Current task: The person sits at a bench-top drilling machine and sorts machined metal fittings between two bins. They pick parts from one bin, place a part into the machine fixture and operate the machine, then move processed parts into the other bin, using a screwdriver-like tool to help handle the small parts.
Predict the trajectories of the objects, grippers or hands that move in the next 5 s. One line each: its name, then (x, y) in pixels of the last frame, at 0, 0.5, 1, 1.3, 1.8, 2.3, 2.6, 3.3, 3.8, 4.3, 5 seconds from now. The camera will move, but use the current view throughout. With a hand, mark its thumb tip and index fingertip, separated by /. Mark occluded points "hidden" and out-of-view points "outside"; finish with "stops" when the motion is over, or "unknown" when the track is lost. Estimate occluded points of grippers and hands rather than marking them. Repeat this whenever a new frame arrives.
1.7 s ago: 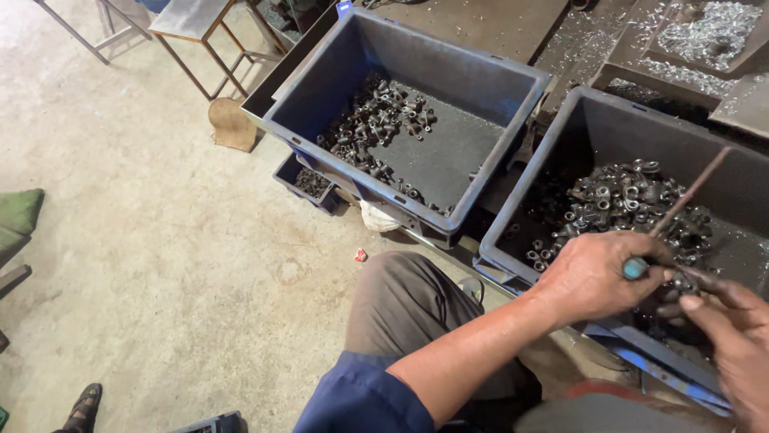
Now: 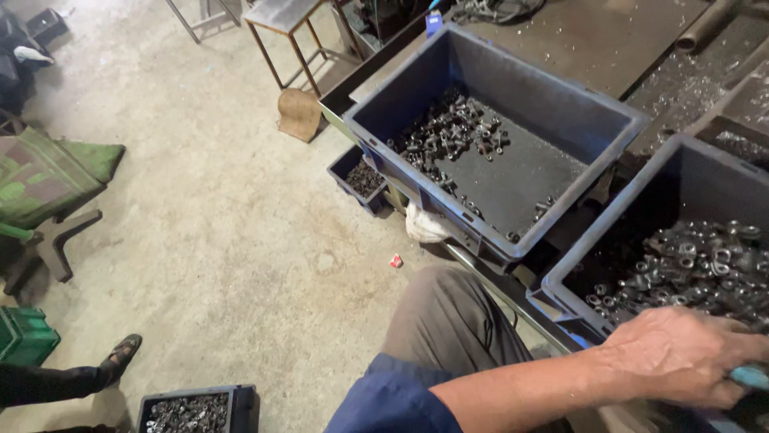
screwdriver-like tool with teal handle: (752, 376) (741, 369) outside outside outside outside (673, 201) (720, 210) (719, 209) (702, 213) (568, 149)
left hand: (736, 391)/outside (730, 380)/(766, 353) outside outside outside outside (690, 207)/(689, 193) (699, 218)/(705, 204) (704, 218)/(710, 204) (700, 222)/(716, 199) (581, 157)/(583, 140)

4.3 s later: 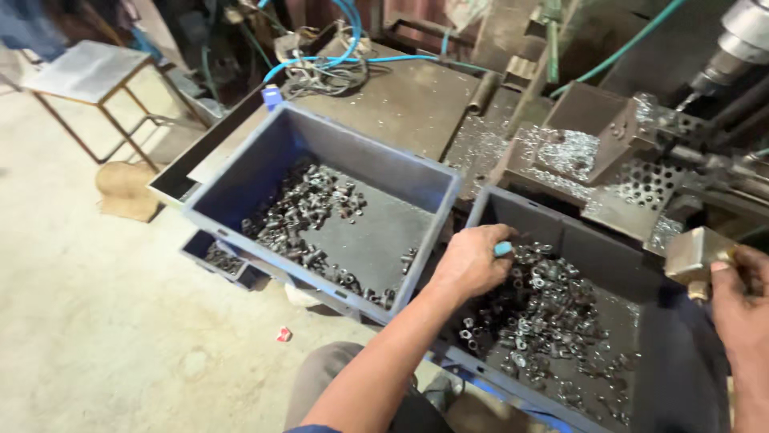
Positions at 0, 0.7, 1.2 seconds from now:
screwdriver-like tool with teal handle: (507, 247) (406, 210) (348, 222)
left hand: (508, 254)/(512, 234) (417, 215)/(415, 200) (330, 234)/(328, 238)
right hand: (712, 264)/(728, 257) (588, 370)/(608, 344) (588, 372)/(603, 352)

